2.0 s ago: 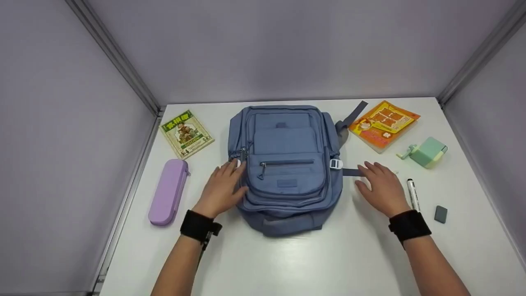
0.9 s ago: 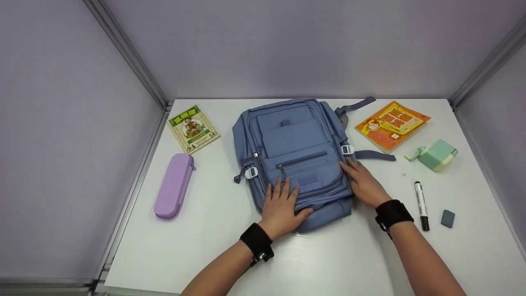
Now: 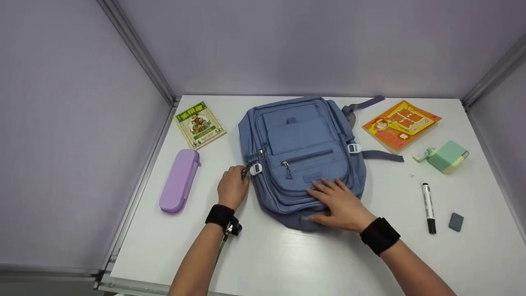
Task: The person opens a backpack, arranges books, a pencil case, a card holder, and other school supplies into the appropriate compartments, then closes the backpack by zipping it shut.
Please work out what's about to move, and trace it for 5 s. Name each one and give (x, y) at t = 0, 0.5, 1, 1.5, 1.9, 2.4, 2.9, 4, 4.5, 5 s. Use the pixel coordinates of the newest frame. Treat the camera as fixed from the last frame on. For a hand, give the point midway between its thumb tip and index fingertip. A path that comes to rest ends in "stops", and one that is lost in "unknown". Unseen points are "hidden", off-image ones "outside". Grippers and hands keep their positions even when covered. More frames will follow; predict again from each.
left hand: (247, 171) (247, 170) (249, 169) (250, 175) (254, 187) (258, 200) (261, 211) (282, 215) (290, 214) (300, 212)
right hand: (309, 202) (310, 199) (310, 199) (311, 198) (310, 198) (310, 198) (309, 201) (301, 195) stops

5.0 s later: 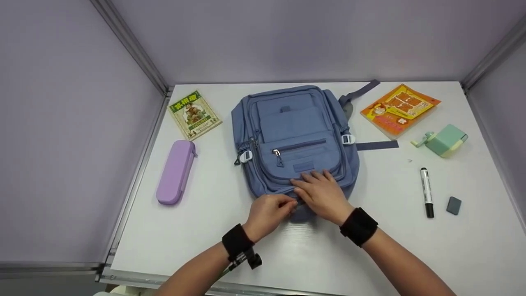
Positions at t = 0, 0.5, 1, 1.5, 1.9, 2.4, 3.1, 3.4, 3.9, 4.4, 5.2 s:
left hand: (297, 201) (295, 203) (295, 206) (289, 193) (290, 194) (287, 193) (288, 194) (302, 192) (312, 192) (307, 191) (305, 191)
right hand: (294, 185) (298, 195) (296, 202) (297, 199) (300, 199) (311, 200) (325, 197) (325, 196) (327, 198) (335, 195) (352, 187)

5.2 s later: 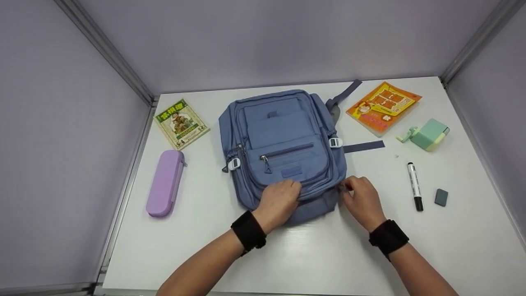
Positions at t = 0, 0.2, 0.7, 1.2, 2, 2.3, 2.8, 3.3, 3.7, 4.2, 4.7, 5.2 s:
left hand: (296, 194) (298, 195) (324, 188) (322, 179) (315, 183) (318, 187) (331, 184) (323, 184) stops
right hand: (342, 186) (341, 186) (339, 184) (340, 184) (348, 174) (348, 174) (342, 179) (341, 179) (342, 170) (340, 157) (336, 148) (338, 146)

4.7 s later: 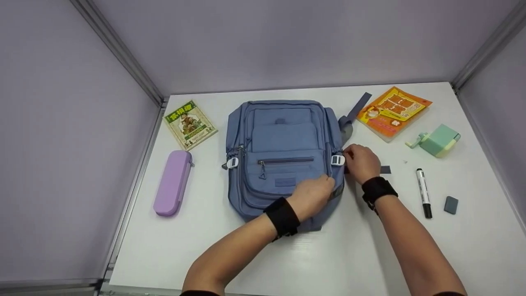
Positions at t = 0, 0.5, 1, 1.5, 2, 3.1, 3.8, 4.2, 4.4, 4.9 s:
orange book: (394, 113) (394, 113) (394, 113) (394, 113) (394, 113) (394, 113) (394, 113) (392, 112) (390, 114) (381, 124)
left hand: (329, 188) (328, 188) (324, 199) (290, 202) (277, 183) (276, 156) (285, 161) stops
right hand: (344, 152) (346, 150) (330, 192) (328, 189) (336, 173) (347, 170) (375, 140) (374, 139) (376, 141) (380, 153)

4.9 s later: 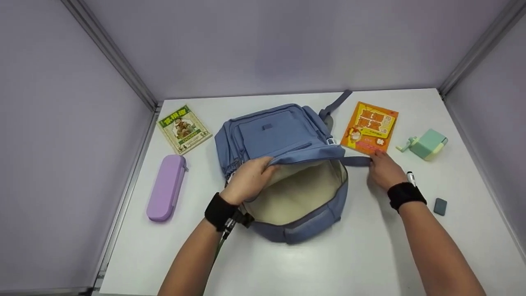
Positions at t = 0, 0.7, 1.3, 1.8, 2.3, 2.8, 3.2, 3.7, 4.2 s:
orange book: (371, 129) (366, 134) (367, 133) (366, 132) (366, 132) (369, 127) (376, 129) (386, 152) (369, 174)
left hand: (278, 167) (277, 169) (278, 169) (280, 168) (279, 168) (277, 170) (280, 166) (280, 161) (285, 158)
right hand: (371, 157) (374, 156) (379, 155) (379, 152) (380, 152) (388, 138) (397, 142) (412, 159) (398, 171)

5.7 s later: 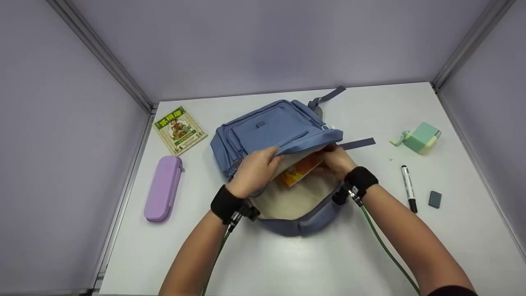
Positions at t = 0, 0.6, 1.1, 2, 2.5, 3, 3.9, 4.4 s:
blue backpack: (280, 166) (281, 166) (281, 167) (286, 170) (287, 171) (292, 168) stops
orange book: (302, 169) (301, 172) (298, 181) stops
left hand: (283, 157) (283, 158) (285, 158) (282, 165) (278, 166) (240, 140) unknown
right hand: (314, 151) (327, 156) (345, 133) (324, 168) (321, 173) (327, 171) stops

